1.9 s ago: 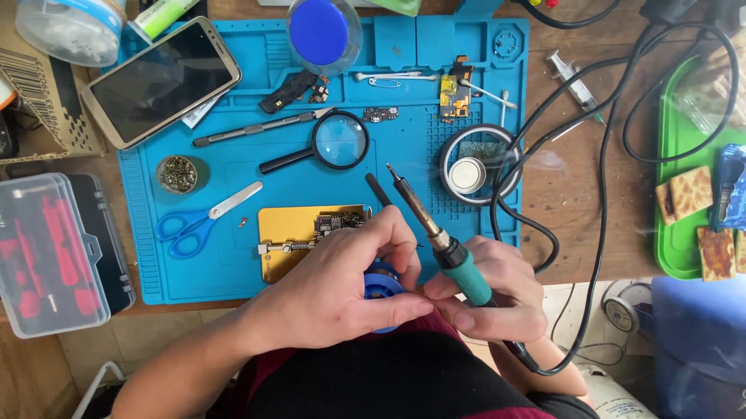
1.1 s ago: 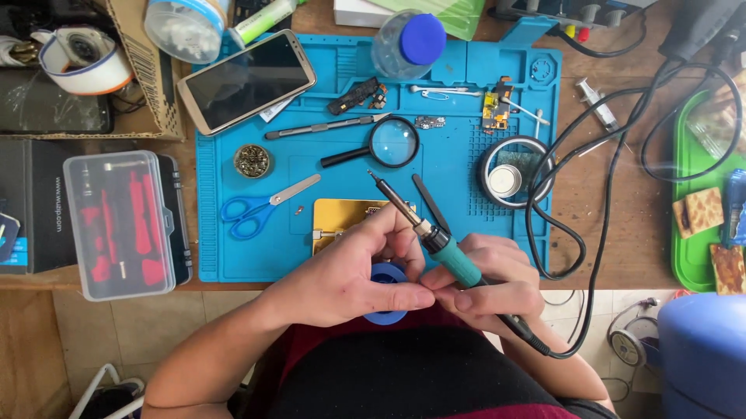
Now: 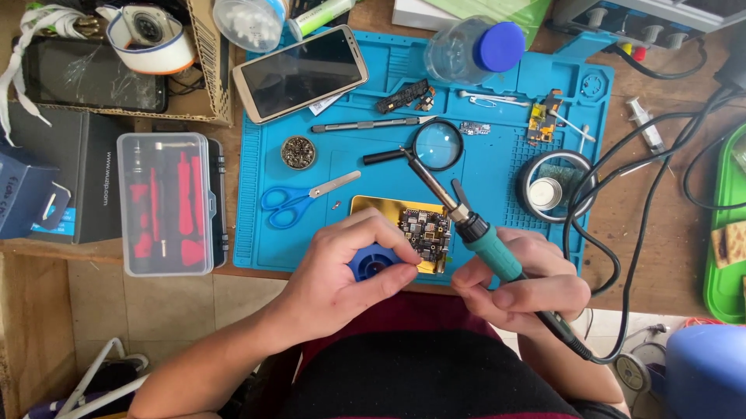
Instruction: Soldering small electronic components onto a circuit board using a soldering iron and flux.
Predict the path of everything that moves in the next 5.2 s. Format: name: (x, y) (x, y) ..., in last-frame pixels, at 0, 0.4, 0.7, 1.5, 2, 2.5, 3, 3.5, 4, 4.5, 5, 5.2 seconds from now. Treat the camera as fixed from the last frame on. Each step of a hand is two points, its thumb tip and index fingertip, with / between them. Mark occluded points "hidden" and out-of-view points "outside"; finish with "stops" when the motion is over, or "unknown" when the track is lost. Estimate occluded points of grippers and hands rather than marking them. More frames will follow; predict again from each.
soldering iron with teal grip: (492, 250) (504, 233) (508, 254) (513, 250) (512, 250) (509, 248) (508, 249) (508, 250) (512, 251) (511, 240) (522, 249) (529, 251)
blue solder wire spool: (373, 265) (311, 197) (342, 174) (364, 168) (368, 169) (374, 169) (384, 172) (381, 174) (388, 172) (377, 179) (308, 242) (311, 245)
left hand: (415, 267)/(413, 260) (349, 190)/(342, 190) (381, 174)/(375, 175) (393, 167)/(389, 173) (393, 166)/(391, 172) (396, 162)/(394, 171) (406, 165)/(403, 172) (406, 168)/(401, 173) (411, 167)/(407, 174) (394, 170)/(390, 175) (329, 221)/(327, 227) (334, 225)/(332, 230)
right hand: (462, 290)/(511, 296) (542, 272)/(527, 261) (535, 278)/(545, 262) (540, 274)/(549, 260) (539, 273)/(548, 260) (535, 275)/(546, 261) (535, 276)/(543, 263) (536, 278)/(545, 264) (535, 279)/(546, 266) (530, 278)/(534, 268) (530, 289)/(540, 275) (525, 285)/(551, 279)

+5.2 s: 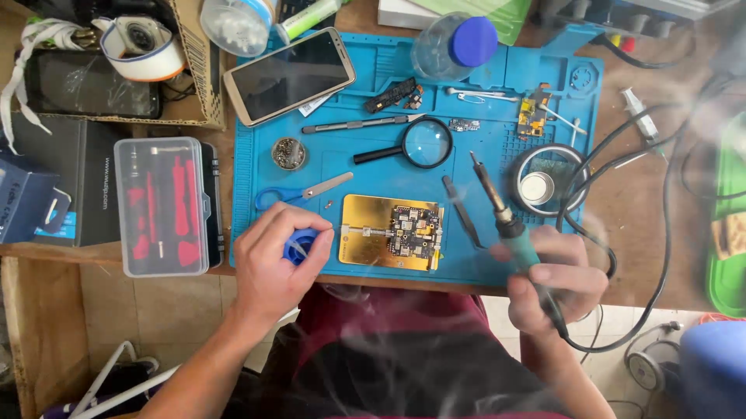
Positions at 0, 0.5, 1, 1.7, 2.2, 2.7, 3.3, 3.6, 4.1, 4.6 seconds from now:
soldering iron with teal grip: (520, 248) (528, 254) (515, 262) (530, 236) (478, 214) (403, 223) (411, 243) (417, 234) (390, 222) (392, 222)
blue solder wire spool: (300, 246) (288, 236) stops
small tin of brass wool: (288, 152) (288, 152) (288, 152) (309, 189) (329, 229) (328, 225) (334, 231) (333, 227) (336, 219) (323, 212)
left hand: (327, 226)/(324, 230) (316, 214)/(312, 217) (303, 193)/(267, 153) (319, 210)/(302, 172) (336, 250)/(316, 209) (333, 237)/(315, 209) (342, 249)/(325, 211) (343, 251)/(325, 207) (344, 238)/(325, 203) (333, 234)/(311, 198)
right hand: (516, 281)/(542, 275) (549, 281)/(555, 257) (511, 284)/(537, 267) (550, 264)/(553, 232) (502, 230)/(501, 189) (405, 242)/(413, 209) (406, 263)/(425, 228) (415, 259)/(431, 222) (378, 247)/(400, 217) (378, 252)/(397, 222)

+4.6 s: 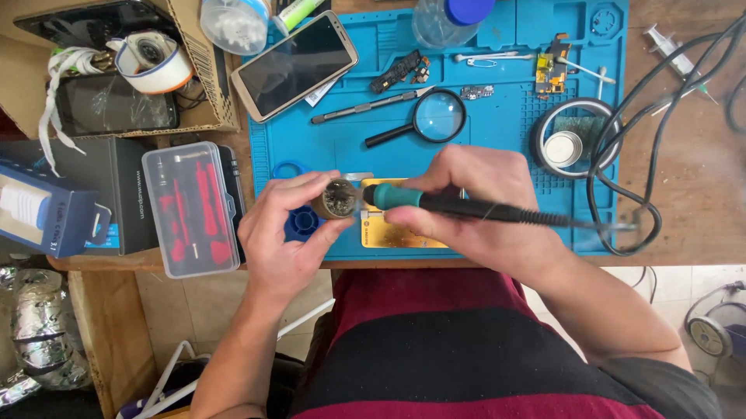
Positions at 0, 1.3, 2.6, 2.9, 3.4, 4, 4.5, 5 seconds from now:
soldering iron with teal grip: (403, 198) (424, 225) (435, 234) (482, 195) (572, 162) (629, 159) (622, 202) (596, 221)
small tin of brass wool: (338, 198) (348, 223) (371, 224) (366, 209) (318, 154) (305, 148) stops
left hand: (349, 218)/(323, 185) (359, 247)/(344, 204) (378, 250)/(372, 205) (374, 233)/(363, 187) (330, 174)/(301, 135) (318, 165)/(299, 128) (368, 196)/(346, 213) (427, 319)/(377, 276)
right hand: (392, 229)/(409, 198) (423, 257)/(424, 223) (439, 259)/(427, 237) (508, 212)/(494, 180) (621, 154)/(581, 146) (675, 158)/(646, 149) (639, 222)/(649, 196) (618, 238)/(611, 220)

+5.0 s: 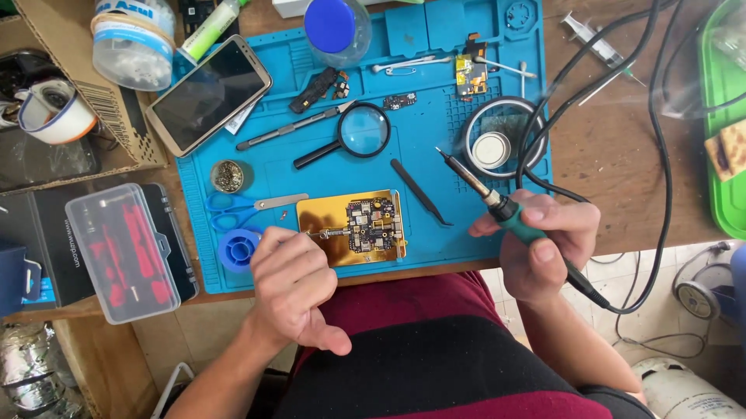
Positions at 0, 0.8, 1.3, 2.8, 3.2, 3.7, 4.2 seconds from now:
soldering iron with teal grip: (520, 226) (455, 247) (457, 250) (451, 258) (457, 264) (498, 282) (470, 273)
green cleaning sponge: (509, 130) (509, 130) (509, 130) hidden (522, 118) (398, 192) (407, 205)
left hand: (346, 351)/(312, 303) (315, 288)/(303, 283) (263, 260)/(270, 269) (493, 118)/(503, 130) (495, 89)/(497, 99) (375, 206)/(350, 211) (362, 224)/(365, 201)
right hand: (539, 242)/(534, 222) (465, 265)/(458, 254) (449, 265)/(458, 248) (455, 265)/(446, 262) (464, 274)/(455, 268) (516, 306)/(516, 285) (482, 298)/(478, 280)

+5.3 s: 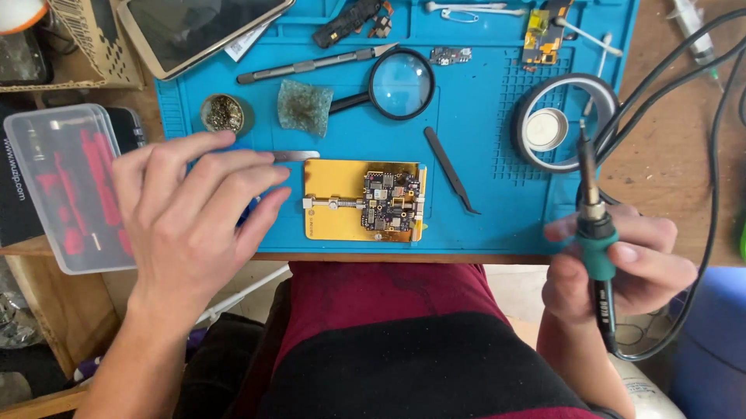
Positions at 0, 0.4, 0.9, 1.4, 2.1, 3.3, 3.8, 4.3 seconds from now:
soldering iron with teal grip: (596, 250) (585, 233) (600, 237) (590, 244) (583, 239) (562, 267) (523, 264) (511, 257)
left hand: (290, 173)/(278, 167) (259, 187)/(275, 190) (261, 172)/(269, 164) (263, 165)/(270, 168) (247, 164)/(266, 158) (254, 184)/(224, 157) (277, 271)/(255, 272) (260, 244)/(252, 246)
right hand: (569, 261)/(622, 255) (593, 260)/(598, 229) (636, 258)/(605, 225) (605, 258)/(602, 237) (600, 259)/(595, 230) (577, 288)/(586, 259) (512, 266)/(561, 267) (506, 268)/(509, 244)

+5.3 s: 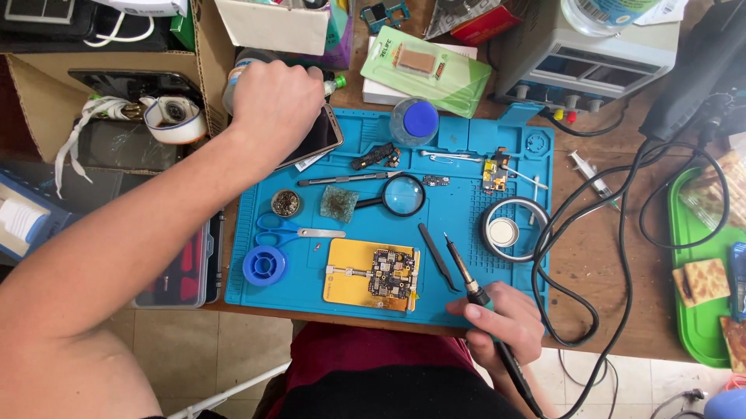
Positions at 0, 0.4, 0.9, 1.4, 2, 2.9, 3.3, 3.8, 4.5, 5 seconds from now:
soldering iron with teal grip: (479, 300) (487, 301) (514, 306) (502, 286) (495, 297) (515, 283) (504, 290) (508, 283) (494, 254) (524, 275)
pale green flux tube: (328, 86) (328, 86) (358, 221) (399, 293) (394, 300) (379, 292) (382, 285) (383, 282) (332, 220) (374, 212)
small green tube cap: (340, 81) (344, 79) (386, 228) (434, 300) (432, 303) (446, 301) (436, 305) (442, 296) (449, 245) (411, 215)
left hand: (301, 92)/(298, 94) (308, 87)/(298, 92) (357, 203)/(341, 194) (385, 285)/(387, 281) (395, 315)/(383, 280) (375, 294)/(380, 280) (383, 292)/(386, 276) (382, 287)/(384, 269) (325, 224)/(334, 205) (365, 214)/(369, 200)
right hand: (474, 334)/(469, 306) (480, 340)/(466, 303) (489, 332)/(479, 312) (430, 318)/(470, 305) (431, 318)/(461, 319) (443, 313)/(493, 307) (438, 317)/(477, 313) (444, 305)/(481, 303) (462, 260)/(462, 263) (494, 304)/(499, 279)

